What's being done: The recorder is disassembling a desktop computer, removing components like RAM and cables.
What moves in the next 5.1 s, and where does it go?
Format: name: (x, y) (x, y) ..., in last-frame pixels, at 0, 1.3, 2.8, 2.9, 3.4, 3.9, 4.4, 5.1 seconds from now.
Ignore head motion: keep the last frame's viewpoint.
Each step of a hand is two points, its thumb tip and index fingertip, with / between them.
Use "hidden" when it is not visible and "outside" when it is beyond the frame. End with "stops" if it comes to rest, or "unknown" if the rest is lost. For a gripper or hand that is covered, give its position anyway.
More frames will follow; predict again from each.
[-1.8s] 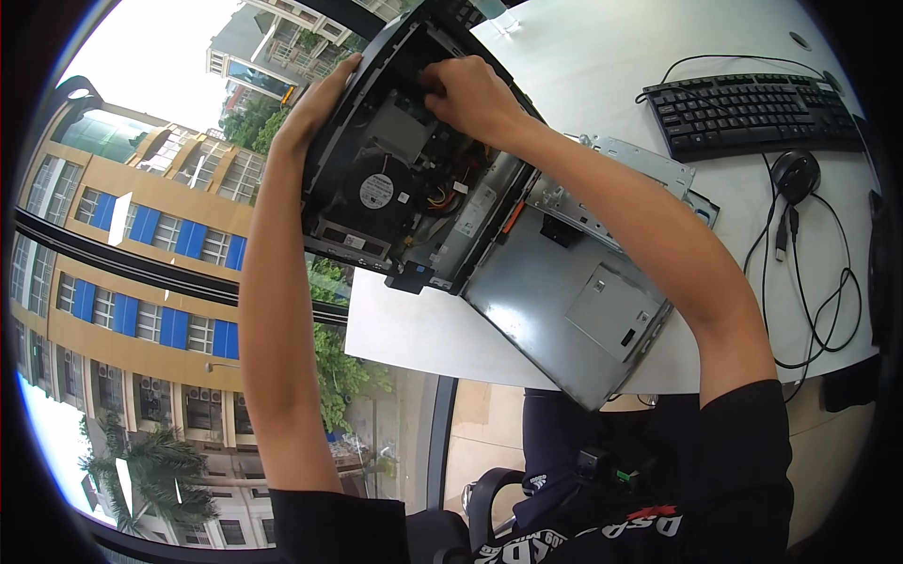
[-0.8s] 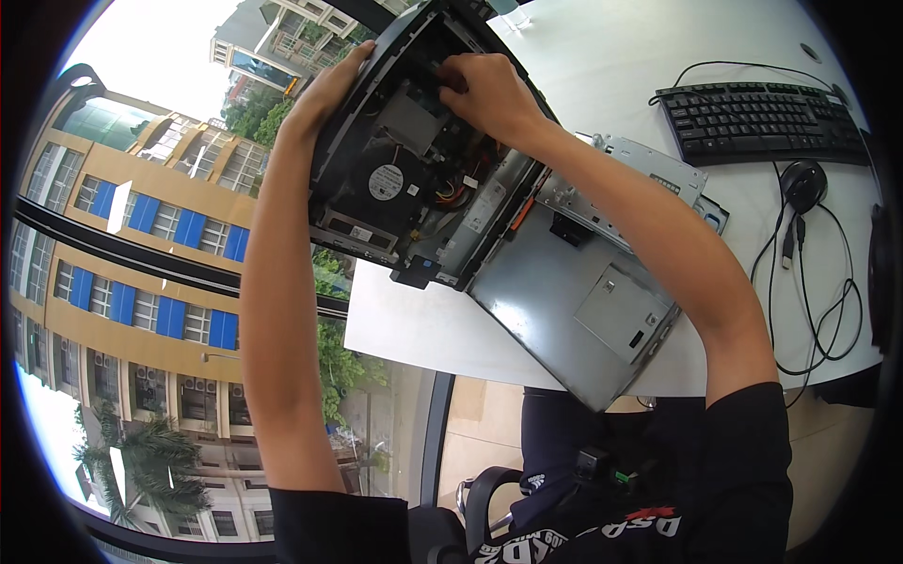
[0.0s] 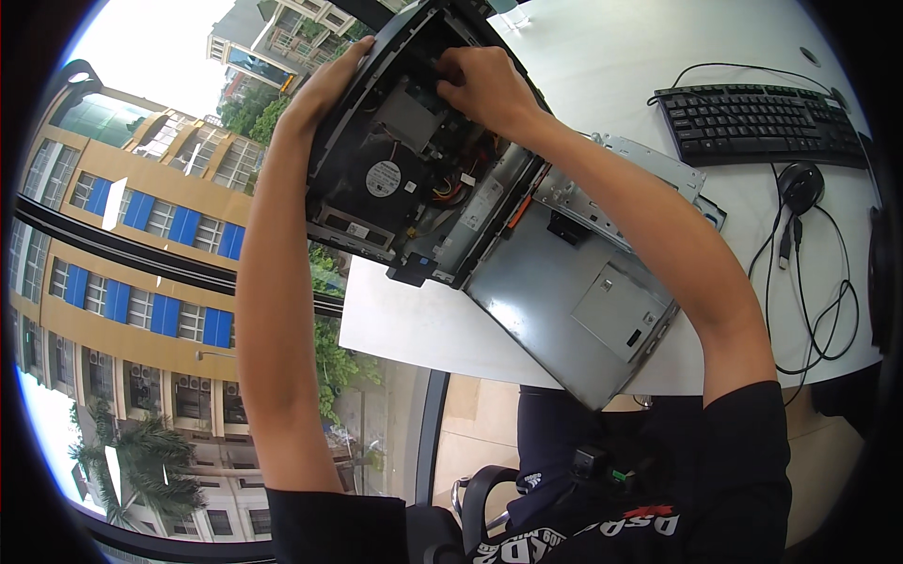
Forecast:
black desktop computer case: (426, 148) (429, 149) (419, 167) (418, 164) (442, 151) (453, 140) stops
silver metal drive cage: (636, 183) (636, 183) (636, 183) (636, 183) (636, 183) (633, 192) (611, 153) (484, 85)
left hand: (368, 40)/(373, 65) (371, 40)/(376, 68) (365, 33)/(364, 48) (363, 35)/(360, 49) (372, 29)/(370, 55) (377, 32)/(363, 60) (390, 26)/(376, 56) (388, 38)/(375, 63)
right hand: (442, 88)/(440, 68) (444, 88)/(441, 69) (434, 87)/(445, 80) (434, 86)/(444, 78) (526, 102)/(527, 92) (649, 144)/(664, 158) (632, 90)/(611, 124) (501, 1)/(496, 39)

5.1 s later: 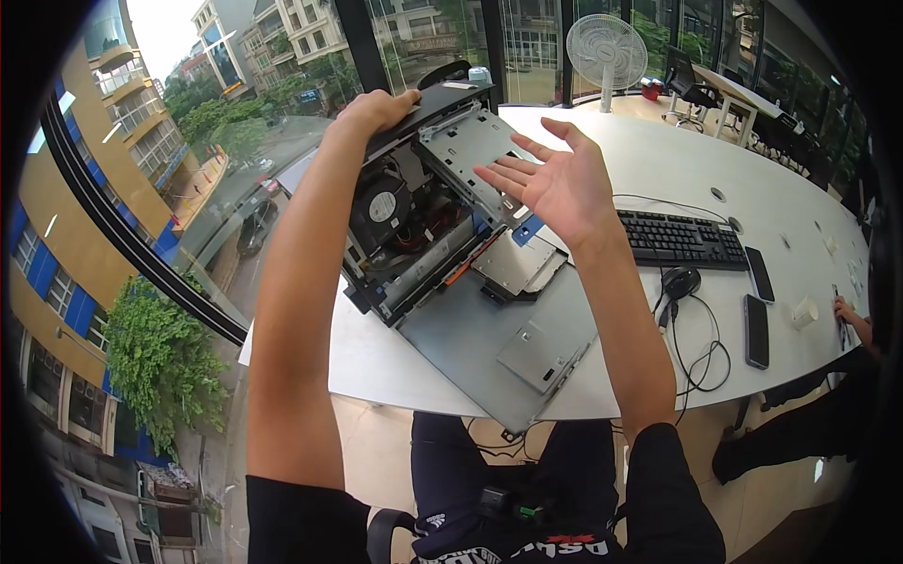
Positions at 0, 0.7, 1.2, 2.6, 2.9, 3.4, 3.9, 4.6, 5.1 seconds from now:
silver metal drive cage: (477, 166) (484, 162) (482, 156) (472, 156) (486, 152) (497, 156) stops
slim optical drive: (519, 264) (519, 264) (519, 264) (519, 264) (519, 264) (519, 264) (535, 255) (571, 194) (543, 182)
right hand: (548, 124)/(512, 140) (541, 130)/(509, 143) (536, 139)/(501, 146) (472, 126)/(452, 144) (468, 131)/(452, 143) (517, 248)/(518, 236) (500, 284)/(509, 282) (608, 174)/(602, 176) (536, 227)/(526, 218)

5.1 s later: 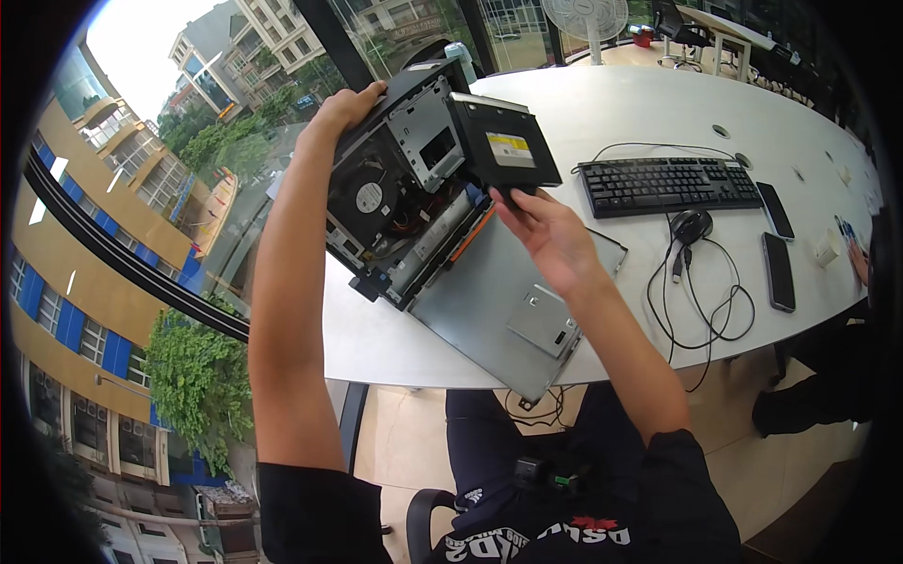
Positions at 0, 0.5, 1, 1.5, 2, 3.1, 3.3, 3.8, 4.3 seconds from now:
slim optical drive: (504, 144) (451, 146) (432, 146) (429, 142) (432, 139) (438, 138) stops
left hand: (382, 81)/(357, 108) (381, 82)/(356, 109) (378, 83)/(352, 109) (377, 82)/(354, 109) (427, 100)/(377, 84) (432, 127)/(382, 79) (429, 123)/(378, 77) (433, 109)/(375, 78) (430, 115)/(382, 73)
right hand: (518, 191)/(508, 183) (428, 175)/(425, 168) (402, 171)/(398, 160) (396, 162)/(393, 152) (399, 164)/(389, 162) (387, 195)/(427, 159) (387, 183)/(433, 149) (395, 176)/(445, 137) (452, 207)/(478, 150)

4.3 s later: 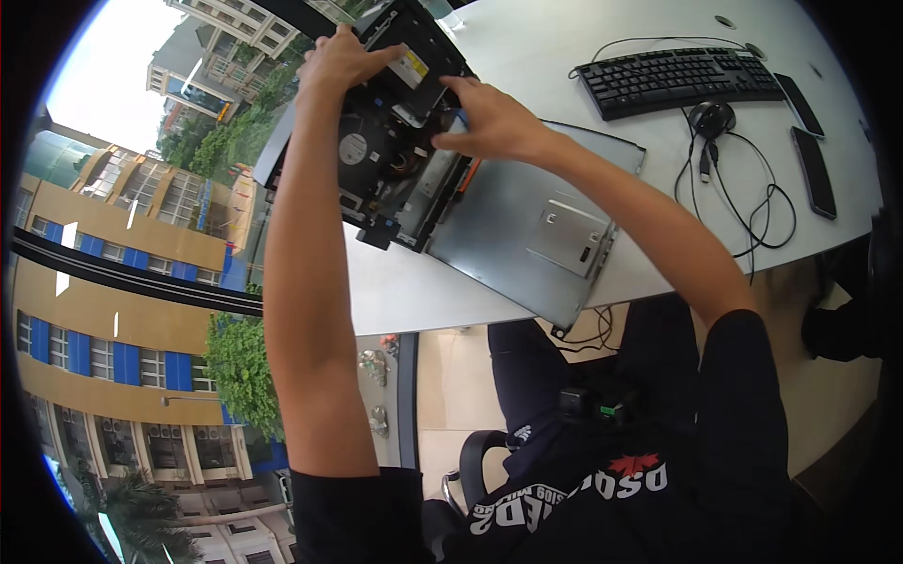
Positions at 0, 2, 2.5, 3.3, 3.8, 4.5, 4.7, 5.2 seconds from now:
black desktop computer case: (388, 124) (395, 133) (397, 132) (381, 151) (369, 154) stops
slim optical drive: (412, 68) (404, 71) (411, 72) (407, 109) hidden hidden hidden hidden
orange SATA cable: (470, 175) (470, 175) (491, 136) (514, 140) (455, 151) (388, 160) (385, 166) (376, 170)
left hand: (397, 55)/(338, 31) (394, 55)/(343, 43) (401, 48)/(348, 35) (328, 108)/(295, 103) (318, 117)/(298, 114) (321, 118)/(298, 120) (318, 119)/(299, 128) (314, 117)/(301, 135)
right hand: (441, 138)/(456, 75) (581, 301)/(556, 235) (482, 187)/(474, 183) (475, 182)/(470, 181) (451, 126)/(432, 121) (371, 179)/(369, 180) (368, 185)/(362, 182) (359, 189)/(364, 188)

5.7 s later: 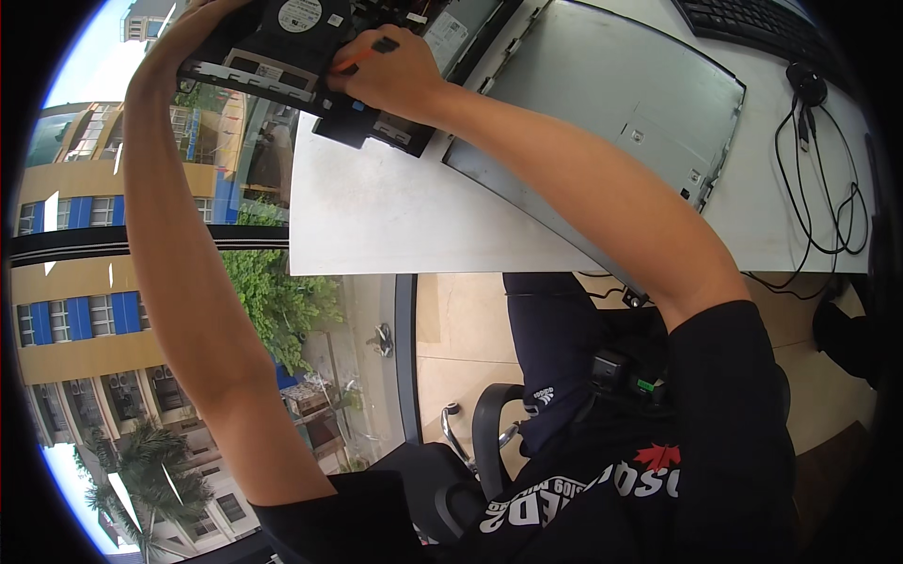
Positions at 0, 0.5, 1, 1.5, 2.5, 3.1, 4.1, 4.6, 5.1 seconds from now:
orange SATA cable: (353, 61) (363, 68) (362, 52) (364, 48) (348, 67) (338, 73) (340, 74) (349, 73) (354, 76)
left hand: outside/(256, 7) outside/(246, 7) outside/(253, 5) outside outside outside/(244, 2) outside/(249, 8) outside outside
right hand: (330, 79)/(339, 74) (445, 136)/(440, 126) (417, 30)/(421, 25) (418, 22)/(415, 13) (343, 69)/(346, 61) (342, 75)/(342, 73) (348, 78)/(340, 72) (361, 77)/(344, 66) (523, 49)/(502, 29)

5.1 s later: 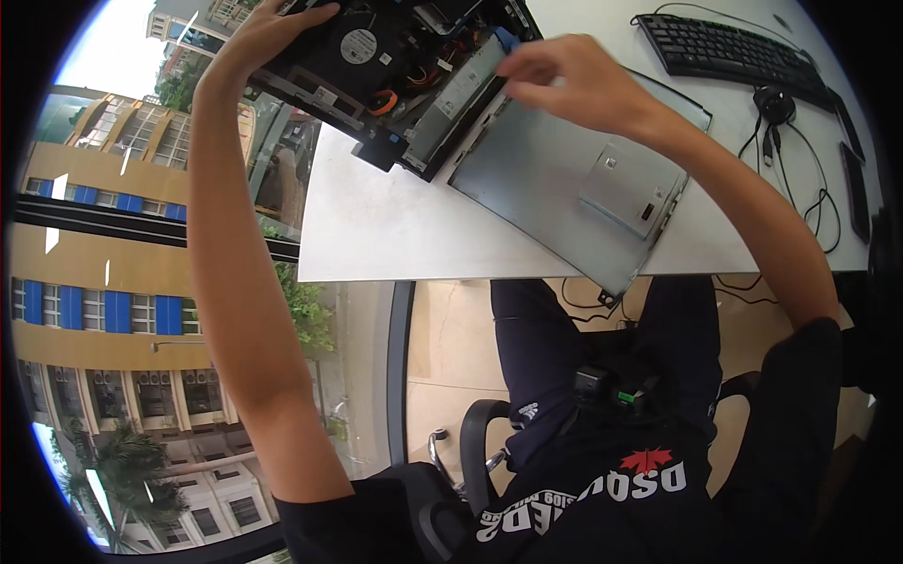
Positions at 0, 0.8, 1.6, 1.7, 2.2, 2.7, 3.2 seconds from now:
black desktop computer case: (399, 59) (419, 36) (417, 34) (416, 33) (417, 30) (406, 30) (347, 39)
grey metal side panel: (578, 172) (587, 154) (577, 149) (574, 147) (567, 151) (560, 148) (562, 142)
left hand: (343, 3)/outside (348, 6)/outside (352, 9)/outside (353, 7)/outside (356, 6)/outside outside (444, 23)/outside
right hand: (522, 91)/(508, 73) (608, 214)/(605, 146) (615, 213)/(617, 152) (613, 208)/(615, 149) (599, 208)/(603, 154) (587, 187)/(592, 133) (579, 173)/(580, 91)

